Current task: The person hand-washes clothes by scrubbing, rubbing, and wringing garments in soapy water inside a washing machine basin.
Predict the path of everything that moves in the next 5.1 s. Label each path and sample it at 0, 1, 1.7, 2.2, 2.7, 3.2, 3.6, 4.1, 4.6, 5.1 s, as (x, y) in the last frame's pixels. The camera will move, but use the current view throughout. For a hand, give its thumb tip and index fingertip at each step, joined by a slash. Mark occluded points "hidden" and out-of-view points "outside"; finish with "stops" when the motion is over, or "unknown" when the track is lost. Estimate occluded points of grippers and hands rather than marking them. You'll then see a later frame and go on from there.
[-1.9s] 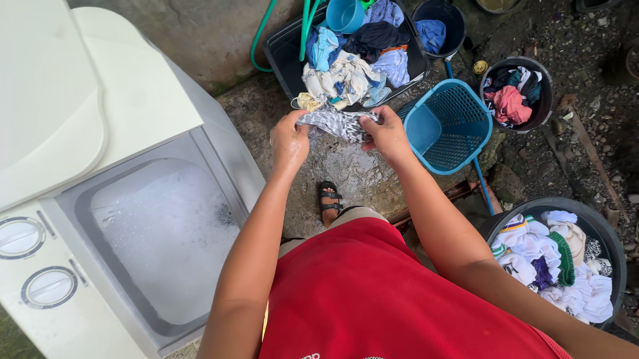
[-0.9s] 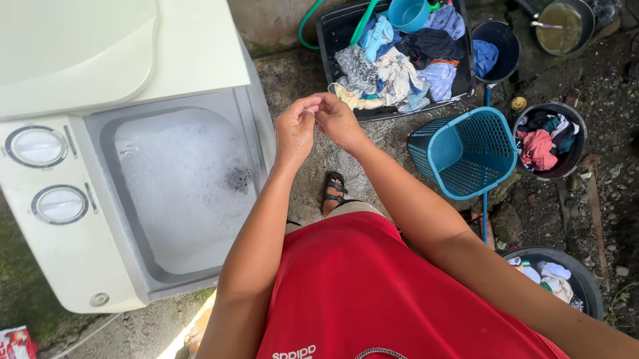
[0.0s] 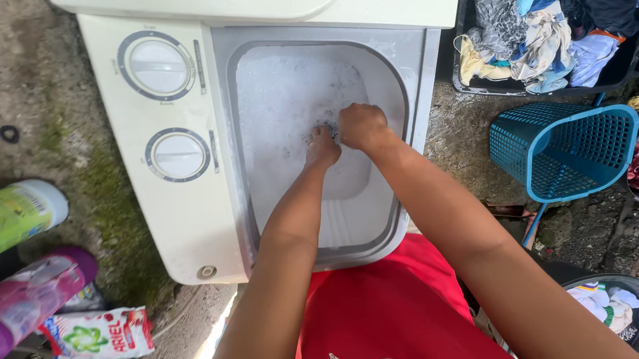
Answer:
light blue underwear with navy waistband: (329, 132) (326, 138) (345, 150) (348, 176) (380, 190) (388, 183) (383, 170) (349, 147) (333, 161) (368, 152)
left hand: (333, 145)/(326, 129) (319, 134)/(326, 137) (308, 174)/(317, 164) (361, 193)/(349, 163) (378, 194)/(375, 190) (367, 162)/(360, 182) (372, 145)/(365, 167) (431, 177)/(411, 183) (285, 122)/(289, 139) (374, 147)/(379, 128)
right hand: (355, 133)/(356, 131) (348, 135)/(346, 126) (338, 170)/(339, 151) (374, 154)/(367, 159) (400, 178)/(395, 177) (417, 153)/(421, 145) (410, 159)/(414, 141) (336, 124)/(328, 131) (371, 171)/(363, 167) (373, 182)/(380, 194)

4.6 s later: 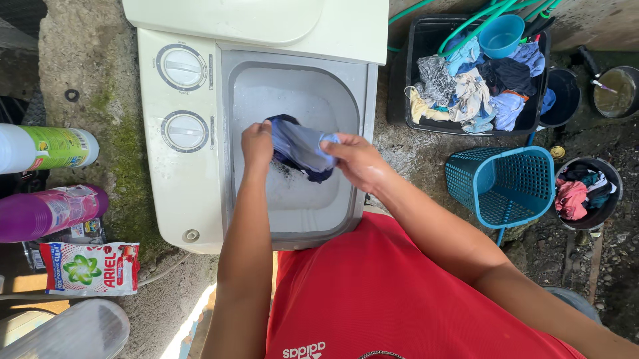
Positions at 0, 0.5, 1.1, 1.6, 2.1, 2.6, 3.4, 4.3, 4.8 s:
light blue underwear with navy waistband: (302, 148) (326, 135) (333, 136) (322, 150) (297, 141) (304, 137) (321, 174) (297, 154) (305, 135)
left hand: (267, 120)/(270, 136) (329, 126)/(333, 114) (332, 159)/(336, 142) (305, 137)/(310, 131) (267, 148)/(258, 142) (306, 159)/(306, 144) (304, 179)/(319, 173) (293, 125)/(308, 128) (292, 127)/(306, 130)
right hand: (328, 147)/(322, 144) (332, 164)/(337, 173) (302, 133)/(301, 133) (300, 131)/(293, 124) (340, 129)/(341, 117) (331, 146)/(329, 141) (340, 170)/(326, 152) (281, 125)/(292, 133) (283, 151)/(300, 161)

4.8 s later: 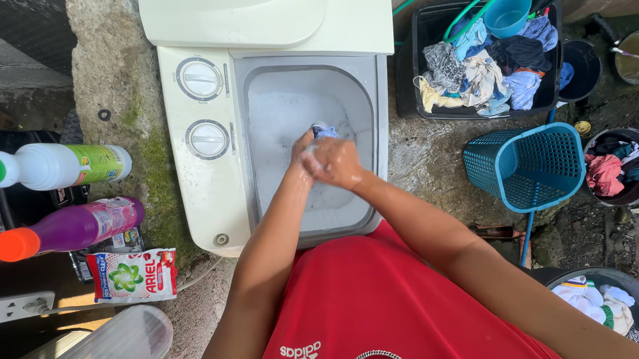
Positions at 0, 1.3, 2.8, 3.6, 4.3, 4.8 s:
light blue underwear with navy waistband: (323, 135) (334, 173) (327, 148) (331, 160) (331, 161) (313, 144)
left hand: (309, 129)/(323, 130) (315, 119)/(329, 118) (314, 123)/(328, 121) (315, 121)/(329, 122) (325, 145)/(317, 142) (301, 118)/(315, 126)
right hand: (305, 151)/(322, 159) (310, 125)/(315, 132) (333, 144)/(334, 130) (299, 134)/(316, 135) (344, 167)/(346, 163) (294, 168)/(315, 161)

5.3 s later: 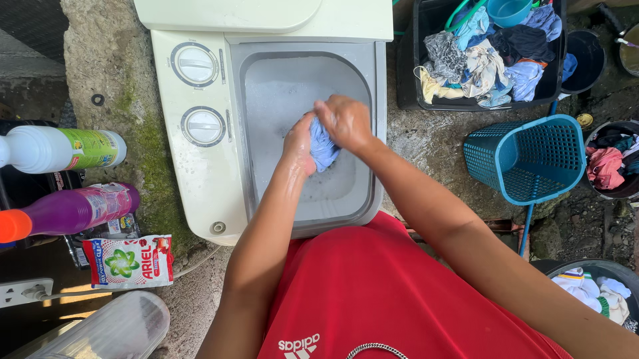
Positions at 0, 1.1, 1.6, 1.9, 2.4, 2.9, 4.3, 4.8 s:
light blue underwear with navy waistband: (321, 145) (330, 141) (309, 125) (329, 140) (318, 140) (323, 129) (333, 124) (302, 137)
left hand: (312, 112)/(327, 114) (312, 113)/(325, 115) (246, 110)/(287, 99) (299, 120)/(319, 117) (303, 121)/(314, 125) (326, 150)/(312, 145) (305, 127)/(319, 122) (258, 125)/(288, 113)
right hand: (315, 105)/(325, 114) (305, 102)/(318, 106) (343, 80)/(343, 111) (288, 159)/(302, 149) (315, 114)/(325, 113) (339, 133)/(346, 133) (288, 138)/(303, 134) (320, 101)/(319, 113)

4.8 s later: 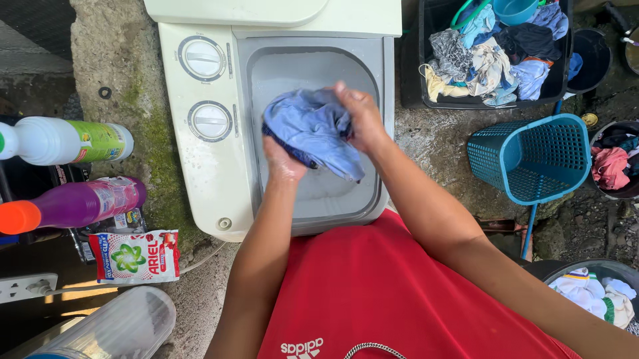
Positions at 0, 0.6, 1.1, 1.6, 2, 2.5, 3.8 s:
light blue underwear with navy waistband: (312, 131) (330, 160) (322, 116) (320, 113) (341, 113) (326, 127) (345, 136)
left hand: (267, 119)/(297, 107) (309, 121)/(326, 121) (284, 113)/(322, 94) (295, 107)/(316, 107) (313, 110)/(328, 108) (272, 109)/(309, 103) (328, 116)/(340, 128)
right hand: (331, 95)/(329, 107) (309, 122)/(317, 129) (341, 166)/(327, 144) (310, 131)/(316, 133) (299, 128)/(315, 132) (369, 72)/(349, 83) (296, 159)/(312, 151)

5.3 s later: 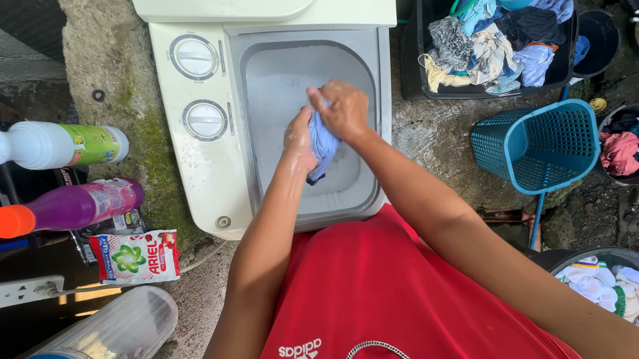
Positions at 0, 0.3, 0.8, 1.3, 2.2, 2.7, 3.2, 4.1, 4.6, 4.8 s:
light blue underwear with navy waistband: (321, 143) (326, 123) (317, 112) (321, 114) (331, 140) (331, 151) (311, 124) (312, 125) (321, 118) (322, 133)
left hand: (306, 102)/(322, 101) (306, 102)/(318, 110) (278, 99)/(300, 90) (311, 103)/(323, 104) (323, 157)/(322, 147) (339, 145)/(322, 157) (286, 107)/(298, 107) (285, 116)/(311, 112) (304, 104)/(323, 104) (307, 110)/(319, 117)
right hand: (310, 92)/(324, 103) (350, 116)/(344, 94) (334, 112)/(335, 94) (292, 146)/(310, 145) (348, 107)/(350, 103) (354, 134)/(346, 117) (316, 113)/(315, 114) (309, 120)/(325, 125) (294, 163)/(309, 159) (320, 86)/(332, 101)

